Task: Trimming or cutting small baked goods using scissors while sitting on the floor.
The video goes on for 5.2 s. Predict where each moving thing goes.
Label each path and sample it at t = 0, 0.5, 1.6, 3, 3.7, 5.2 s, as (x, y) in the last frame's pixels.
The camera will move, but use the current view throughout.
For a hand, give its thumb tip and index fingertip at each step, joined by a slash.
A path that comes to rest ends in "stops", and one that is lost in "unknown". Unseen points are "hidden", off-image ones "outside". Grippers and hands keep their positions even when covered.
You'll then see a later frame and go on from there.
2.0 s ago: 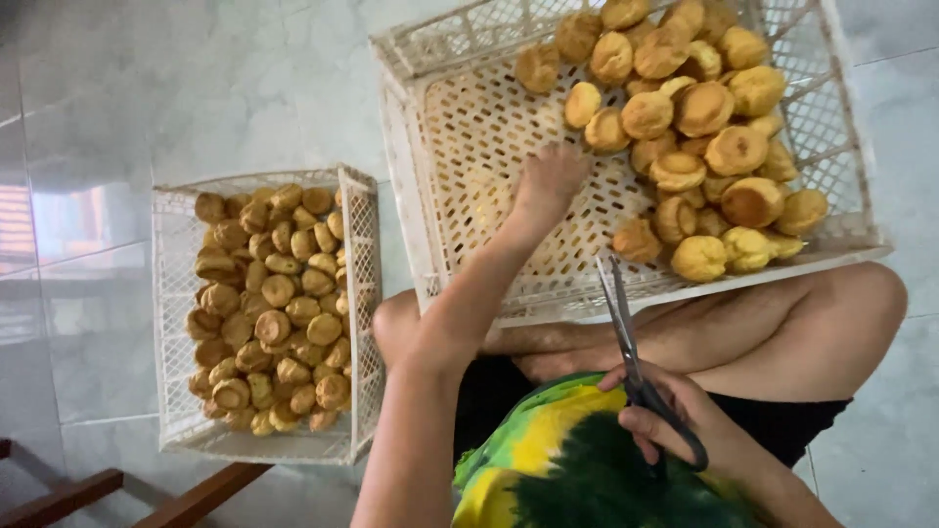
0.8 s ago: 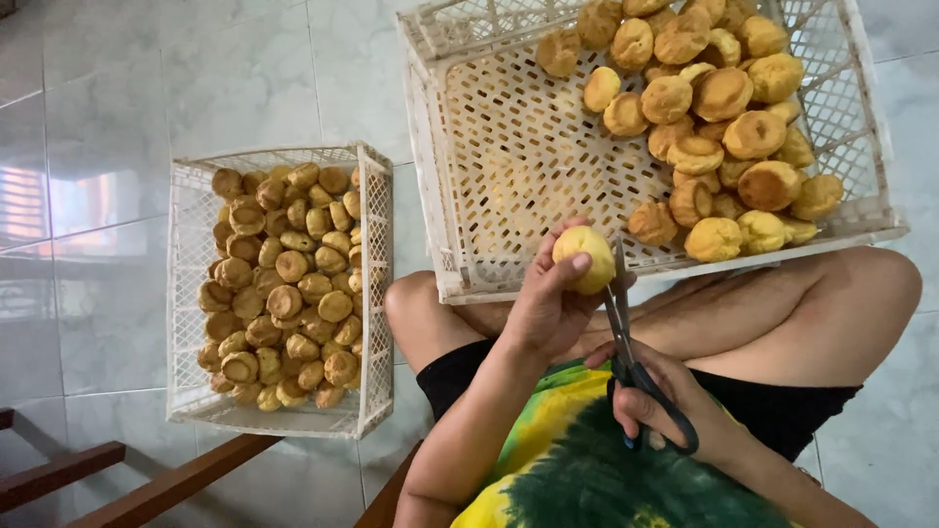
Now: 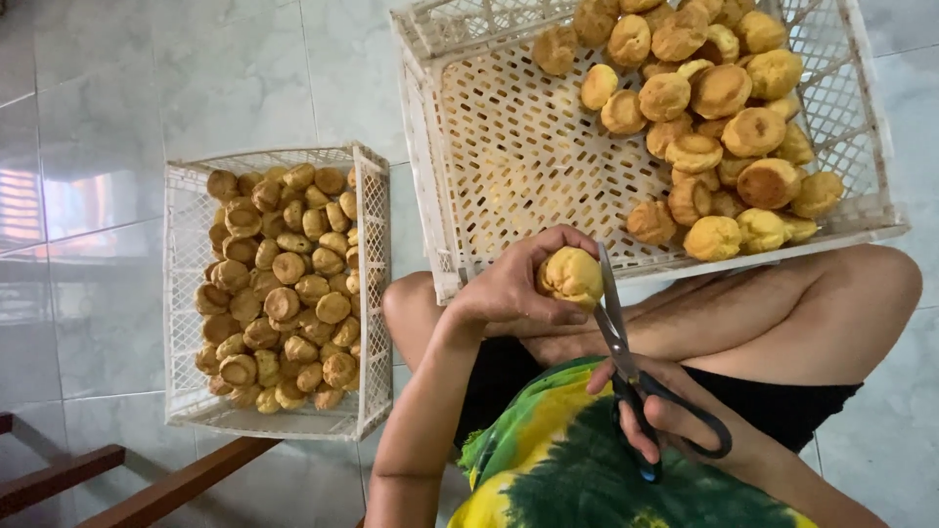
black-handled scissors: (627, 367) (667, 348) (615, 353) (626, 369) (656, 346) (619, 377)
small oval yellow pastry puff: (599, 87) (599, 87) (542, 217) (567, 278) hidden hidden
golden pastry puff: (624, 111) (624, 111) (624, 111) (624, 111) (624, 111) (559, 261)
left hand: (574, 319)/(594, 258) (370, 232)/(279, 171) (541, 207)/(540, 178) (581, 325)/(604, 246) (431, 201)/(330, 160) (562, 260)/(561, 218)
right hand: (650, 397)/(590, 384) (677, 371)/(633, 369) (609, 404)/(584, 366) (650, 401)/(596, 395) (659, 370)/(623, 370) (619, 420)/(580, 392)

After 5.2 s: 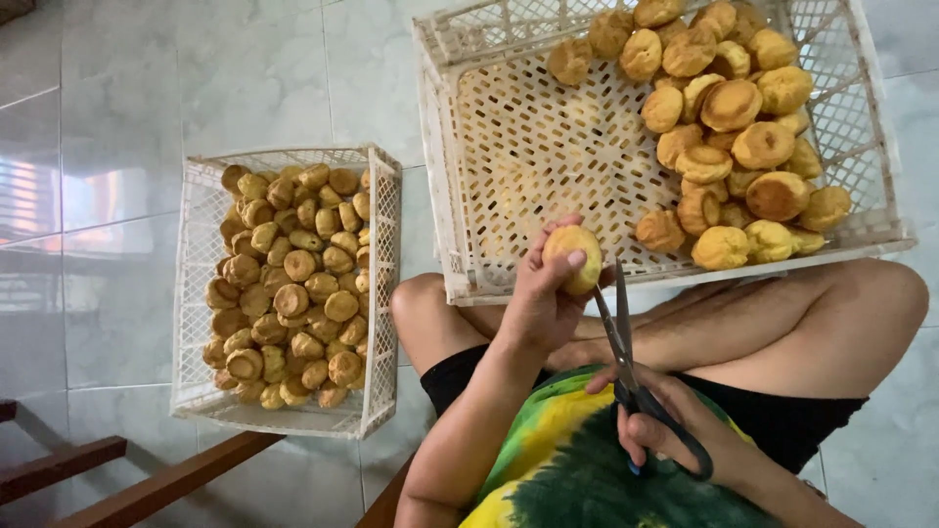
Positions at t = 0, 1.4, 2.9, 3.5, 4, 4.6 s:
black-handled scissors: (628, 374) (681, 354) (621, 356) (638, 364) (634, 368) (677, 355)
golden pastry puff: (662, 107) (662, 107) (582, 266) (576, 269) (573, 280) hidden
left hand: (575, 258)/(575, 218) (416, 216)/(344, 172) (581, 253)/(591, 235) (598, 308)/(599, 251) (583, 332)/(597, 235) (440, 191)/(331, 167)
right hand: (627, 414)/(588, 389) (654, 408)/(648, 365) (609, 399)/(587, 356) (662, 405)/(598, 383) (666, 404)/(603, 396) (650, 411)/(641, 351)

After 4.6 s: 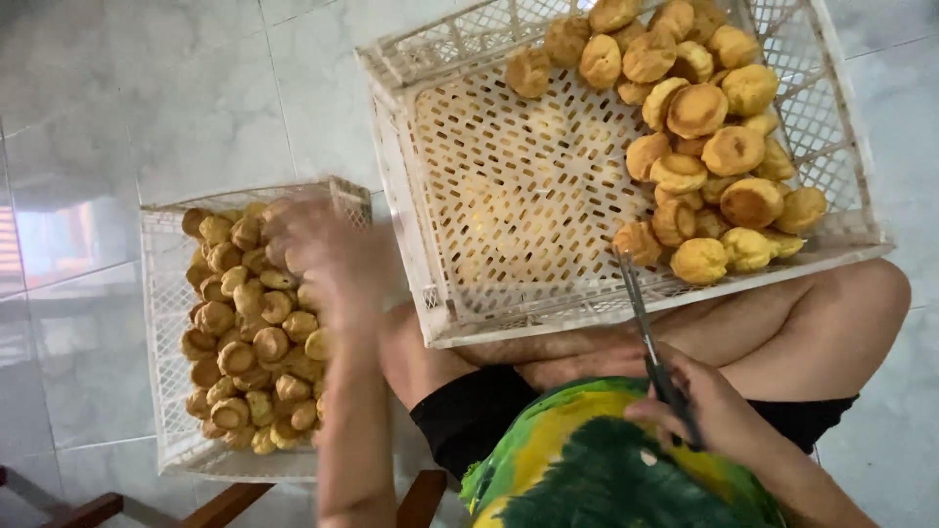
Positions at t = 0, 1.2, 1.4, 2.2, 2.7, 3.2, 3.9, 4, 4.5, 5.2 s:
black-handled scissors: (654, 361) (612, 376) (608, 379) (612, 375) (606, 375) (638, 352) (614, 358) (608, 361) (602, 362) (612, 384)
flat-bottomed golden pastry puff: (678, 172) (521, 247) (519, 251) (545, 275) (541, 292) hidden hidden hidden hidden hidden
golden pastry puff: (647, 155) (647, 155) (647, 155) (647, 155) (647, 155) (647, 155) (542, 228) (527, 232) (553, 270) (517, 262)
left hand: (400, 215)/(283, 202) (518, 235)/(523, 203) (517, 237)/(521, 206) (559, 286)/(553, 238) (551, 334)/(571, 255) (535, 188)/(551, 131) (544, 221)/(545, 180) (522, 224)/(527, 190) (557, 264)/(555, 229) (545, 299)/(529, 230)
right hand: (632, 420)/(619, 358) (604, 433)/(581, 377) (605, 437)/(579, 383) (623, 422)/(582, 395) (613, 419)/(583, 401) (636, 390)/(615, 379) (611, 403)/(593, 373) (605, 406)/(577, 370) (597, 401)/(574, 367) (630, 432)/(584, 409)

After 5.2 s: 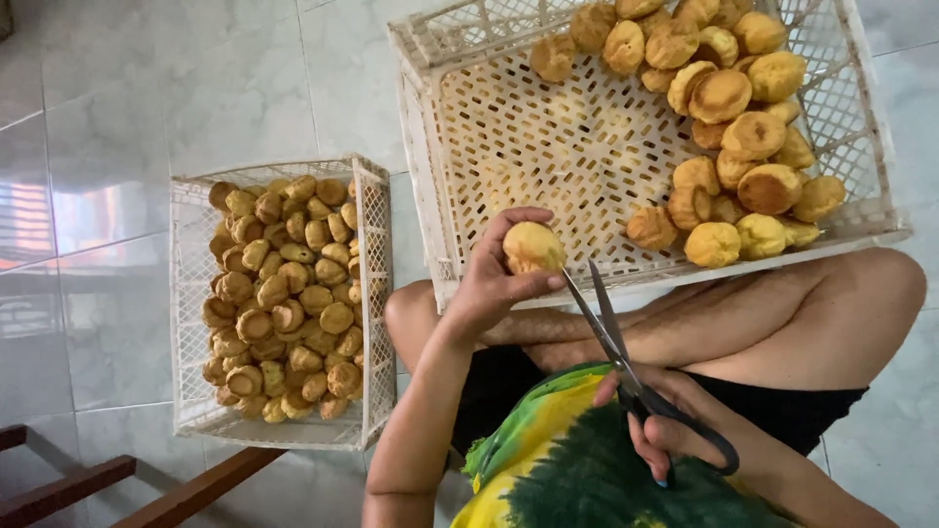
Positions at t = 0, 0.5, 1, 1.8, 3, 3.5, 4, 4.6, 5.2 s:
black-handled scissors: (627, 374) (619, 372) (616, 375) (694, 337) (632, 373) (629, 369) (627, 366) (679, 365) (676, 373)
golden pastry puff: (534, 251) (542, 286) (459, 281) (268, 234) stops
oval golden pastry puff: (624, 47) (624, 47) (624, 47) (623, 82) (566, 272) (565, 275) (576, 284) hidden hidden
orange-brown pastry puff: (650, 227) (650, 227) (650, 227) (650, 227) (650, 227) (650, 227) (650, 227) (650, 227) (610, 215)
large golden pastry puff: (690, 207) (690, 207) (690, 207) (690, 207) (690, 207) (690, 207) (690, 207) (690, 207) (664, 204)
round yellow pastry puff: (712, 243) (712, 243) (712, 243) (712, 243) (712, 243) (712, 243) (712, 243) (712, 243) (666, 238)
left hand: (561, 288)/(547, 219) (551, 330)/(573, 257) (478, 316)/(480, 247) (634, 100)/(598, 76) (556, 235)/(576, 227) (562, 250)/(573, 235) (602, 305)/(599, 237) (387, 220)/(311, 206) (625, 220)/(623, 193)
right hand: (643, 420)/(596, 400) (647, 399)/(598, 402) (625, 426)/(602, 410) (689, 366)/(662, 365) (628, 417)/(601, 382) (622, 417)/(603, 387) (633, 401)/(596, 380) (677, 401)/(641, 381) (660, 413)/(640, 376)

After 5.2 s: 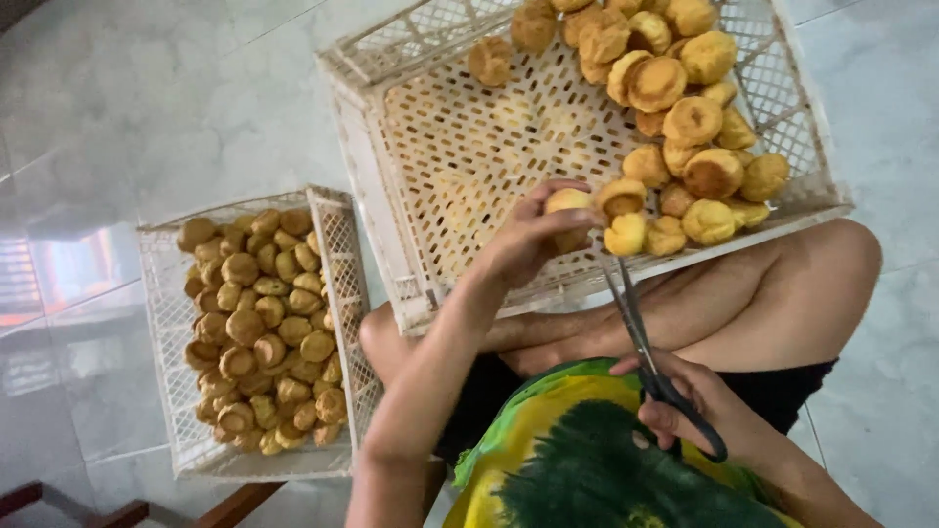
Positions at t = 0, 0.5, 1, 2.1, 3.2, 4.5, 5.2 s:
black-handled scissors: (648, 367) (601, 378) (600, 371) (607, 374) (668, 345) (589, 380) (588, 382)
orange-brown pastry puff: (569, 214) (513, 241) (543, 268) (546, 292) (296, 201) stops
large golden pastry puff: (621, 199) (601, 187) (601, 187) (601, 187) (589, 208) (480, 252) (487, 256)
round yellow pastry puff: (627, 233) (540, 183) (536, 130) stops
left hand: (584, 218)/(585, 189) (507, 235)/(510, 199) (555, 278)/(540, 232) (555, 347)/(555, 228) (591, 214)/(597, 186) (480, 284)/(481, 204) (499, 257)/(485, 210)
right hand: (634, 409)/(615, 372) (601, 431)/(568, 387) (601, 410)/(565, 377) (608, 421)/(583, 406) (657, 387)/(634, 360) (585, 436)/(558, 390) (587, 435)/(556, 395)

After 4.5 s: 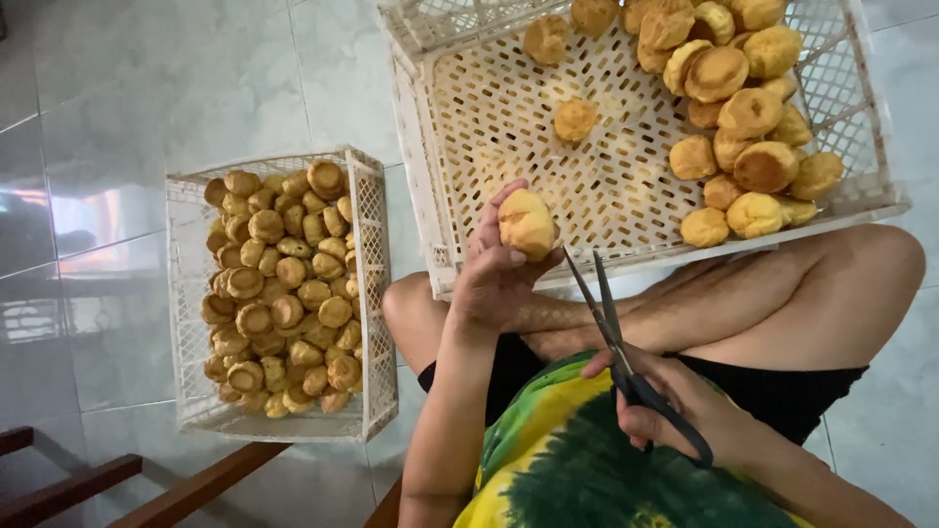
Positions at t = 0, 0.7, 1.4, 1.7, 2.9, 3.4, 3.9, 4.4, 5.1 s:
black-handled scissors: (622, 364) (620, 366) (618, 358) (636, 369) (635, 399) (631, 423) (685, 369) (657, 371) (626, 362)
large golden pastry puff: (527, 224) (535, 228) (569, 254) (549, 262) (566, 307) (579, 289) hidden hidden hidden
round yellow pastry puff: (575, 119) (575, 119) (575, 119) (575, 119) (575, 119) (575, 119) (575, 119) (561, 160) (539, 221)
left hand: (517, 262)/(520, 184) (539, 235)/(524, 189) (589, 284)/(575, 217) (563, 312)/(567, 228) (536, 345)/(579, 262) (530, 327)/(566, 284) (342, 255)/(332, 227) (584, 127)/(588, 122) (544, 220)/(530, 175)
right hand: (618, 418)/(587, 374) (620, 416)/(585, 378) (608, 395)/(591, 374) (674, 419)/(608, 406) (706, 455)/(620, 461) (639, 485)/(623, 477) (696, 421)/(663, 416) (639, 418)/(620, 375) (631, 406)/(586, 367)

